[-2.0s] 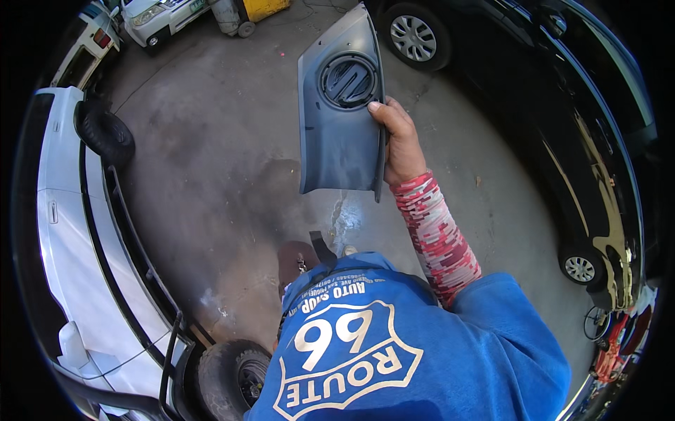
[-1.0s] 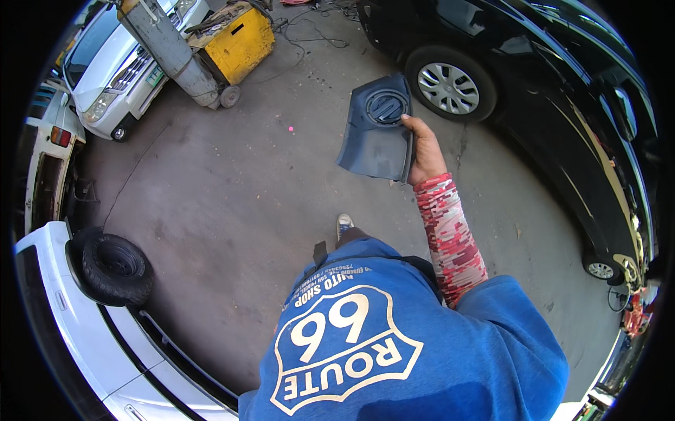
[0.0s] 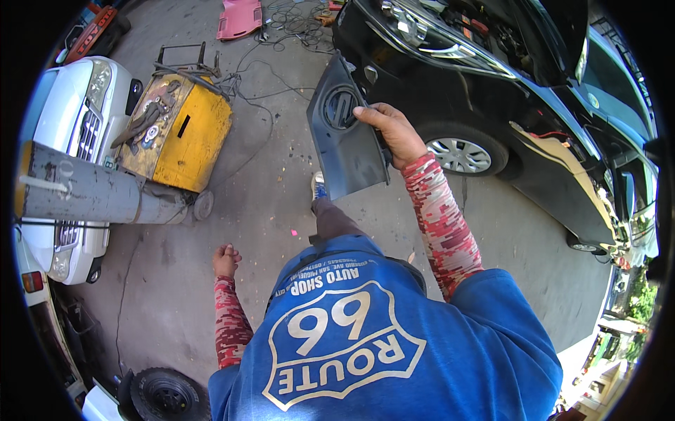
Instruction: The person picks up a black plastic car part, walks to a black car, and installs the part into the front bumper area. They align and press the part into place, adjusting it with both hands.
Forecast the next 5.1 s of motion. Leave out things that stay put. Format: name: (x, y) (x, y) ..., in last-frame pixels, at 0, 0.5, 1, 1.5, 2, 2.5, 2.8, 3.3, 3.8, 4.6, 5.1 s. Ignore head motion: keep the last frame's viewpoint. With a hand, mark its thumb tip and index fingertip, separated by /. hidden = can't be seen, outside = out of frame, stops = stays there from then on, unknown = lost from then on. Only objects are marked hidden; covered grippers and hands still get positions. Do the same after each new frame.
black plastic fog lamp cover: (346, 132) (311, 36) outside outside outside outside outside outside outside outside outside
left hand: (229, 245)/(230, 245) (258, 236)/(257, 240) (229, 88)/(229, 98) (242, 55)/(241, 61) (230, 75)/(228, 84) (224, 16)/(224, 20) (230, 14)/(231, 16) outside outside outside outside
right hand: (360, 109)/(357, 114) (309, 16)/(316, 28) outside outside outside outside outside outside outside outside outside

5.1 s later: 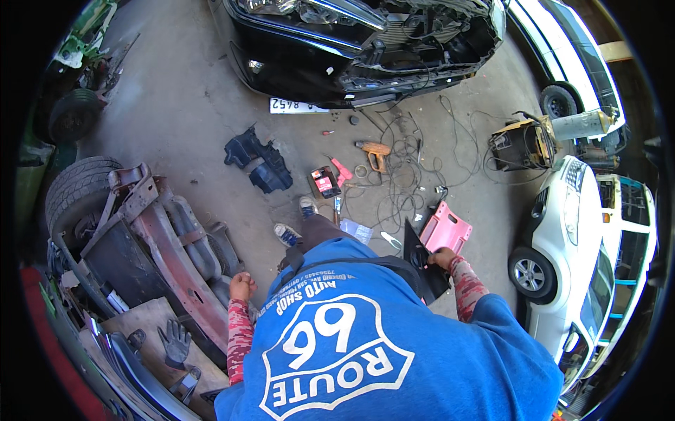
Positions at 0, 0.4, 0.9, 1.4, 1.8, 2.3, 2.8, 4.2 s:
black plastic fog lamp cover: (422, 263) (420, 232) (407, 225) (391, 201) (359, 196) (228, 146) (208, 163) (261, 167)
left hand: (247, 273)/(249, 275) (259, 277)/(262, 278) (250, 242)/(252, 245) (223, 193)/(227, 197) (218, 171)/(220, 170) (201, 144)/(205, 123) (197, 171)/(203, 158) (236, 178)/(231, 173)
right hand: (428, 261)/(432, 260) (432, 235)/(435, 230) (421, 234)/(426, 225) (410, 220)/(412, 216) (379, 219)/(390, 204) (268, 151)/(267, 133) (220, 154)/(218, 139) (390, 262)/(392, 259)

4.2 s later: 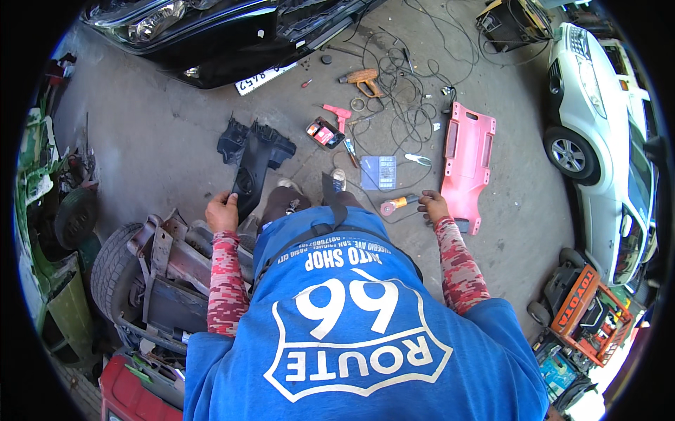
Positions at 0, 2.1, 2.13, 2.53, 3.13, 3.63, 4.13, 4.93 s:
black plastic fog lamp cover: (251, 171) (370, 127) (365, 125) (356, 115) (300, 125) (291, 117) (302, 79) (305, 80)
yellow and red cut-open tin can: (325, 133) (325, 133) (325, 133) (334, 143) (296, 163) (299, 219) hidden hidden
left hand: (234, 195)/(227, 192) (328, 185)/(331, 194) (324, 173)/(328, 181) (328, 145)/(318, 150) (293, 180)/(289, 176) (290, 238)/(293, 242) (283, 248)/(284, 253) (283, 104)/(269, 94)
right hand: (419, 198)/(421, 193) (377, 95)/(376, 96) (376, 96)/(377, 98) (356, 98)/(355, 100) (301, 104)/(300, 107) (303, 117)/(301, 118) (314, 80)/(310, 79) (316, 78)/(314, 73)

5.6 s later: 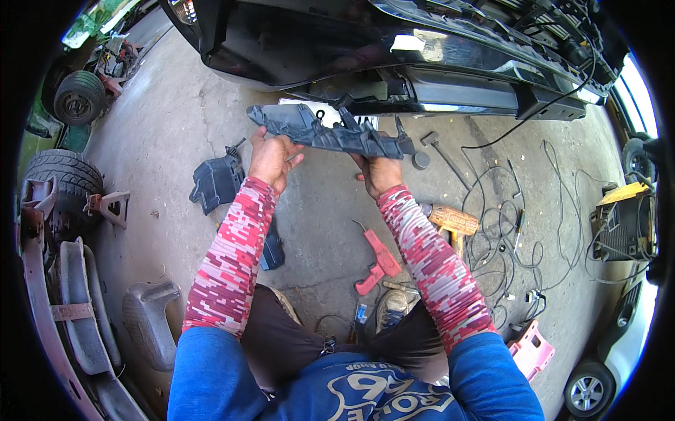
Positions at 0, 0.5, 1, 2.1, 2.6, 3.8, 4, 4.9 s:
black plastic fog lamp cover: (332, 132) (336, 115) (338, 102) (337, 80) (338, 86) (347, 74) (349, 71) (352, 70)
left hand: (289, 136)/(273, 129) (288, 111)/(300, 125) (289, 97)/(295, 113) (285, 91)/(286, 95) (297, 100)/(291, 102) (321, 98)/(288, 90) (330, 95)/(304, 75) (370, 110)/(331, 63)
right hand: (360, 141)/(365, 130) (357, 130)/(359, 124) (342, 116)/(346, 110) (351, 100)/(349, 95) (352, 103)/(353, 97) (355, 92)/(361, 110) (348, 91)/(353, 107) (350, 92)/(341, 105)

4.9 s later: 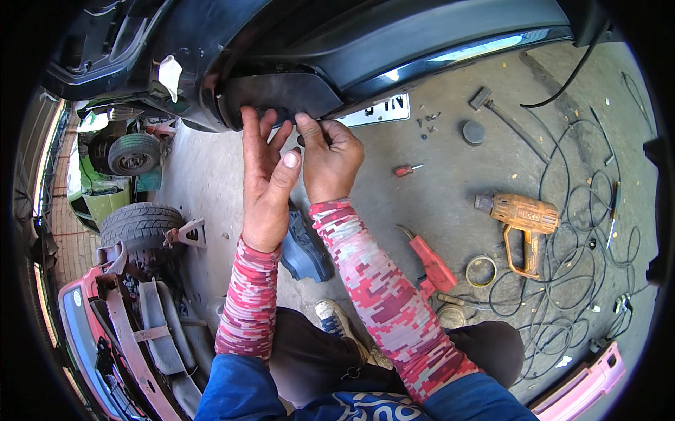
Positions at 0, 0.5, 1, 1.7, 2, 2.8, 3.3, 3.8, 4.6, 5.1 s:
black plastic fog lamp cover: (281, 97) (284, 92) (291, 79) (295, 81) (294, 84) (311, 82) (300, 96) (320, 99) (325, 96) (338, 103)
left hand: (293, 154)/(248, 108) (270, 87)/(284, 99) (272, 72)/(286, 87) (275, 75)/(288, 88) (274, 84)/(290, 96) (287, 76)/(295, 89) (245, 107)/(285, 103) (269, 107)/(295, 111) (273, 126)/(284, 105) (281, 124)/(279, 112)
right hand: (302, 117)/(304, 132) (303, 110)/(311, 134) (313, 91)/(346, 102) (316, 96)/(387, 96) (313, 100)/(398, 91) (325, 95)/(402, 96) (325, 91)/(402, 88) (346, 97)/(422, 101) (376, 101)/(412, 91) (393, 102)/(430, 93)

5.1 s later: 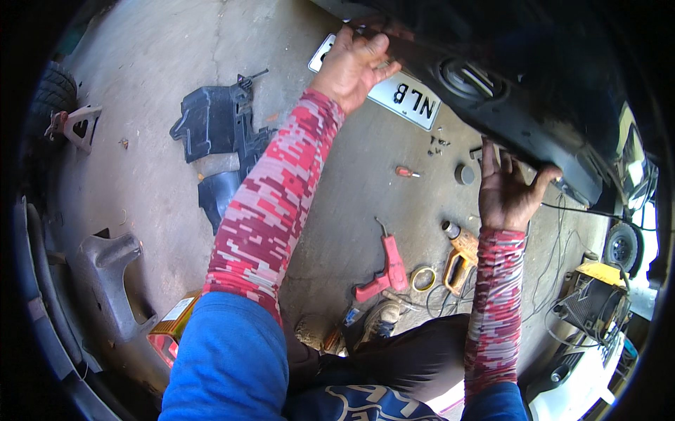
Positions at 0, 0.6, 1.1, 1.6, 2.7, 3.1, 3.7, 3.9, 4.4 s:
black plastic fog lamp cover: (487, 95) (499, 100) (489, 109) (480, 96) (465, 67) (486, 73) (471, 61) (471, 54) (429, 47)
left hand: (386, 38)/(378, 23) (353, 29)/(379, 22) (323, 14)/(382, 6) (332, 21)/(367, 9) (366, 18)/(379, 30) (399, 24)/(382, 24) (376, 13)/(382, 17) outside/(357, 0) (301, 21)/(330, 24)
right hand: (561, 166)/(518, 141) (558, 184)/(512, 140) (557, 181)/(509, 146) (538, 166)/(526, 165) (538, 130)/(528, 135) (544, 128)/(578, 123) (529, 100)/(566, 108) (546, 100)/(572, 108) (504, 116)/(479, 124)

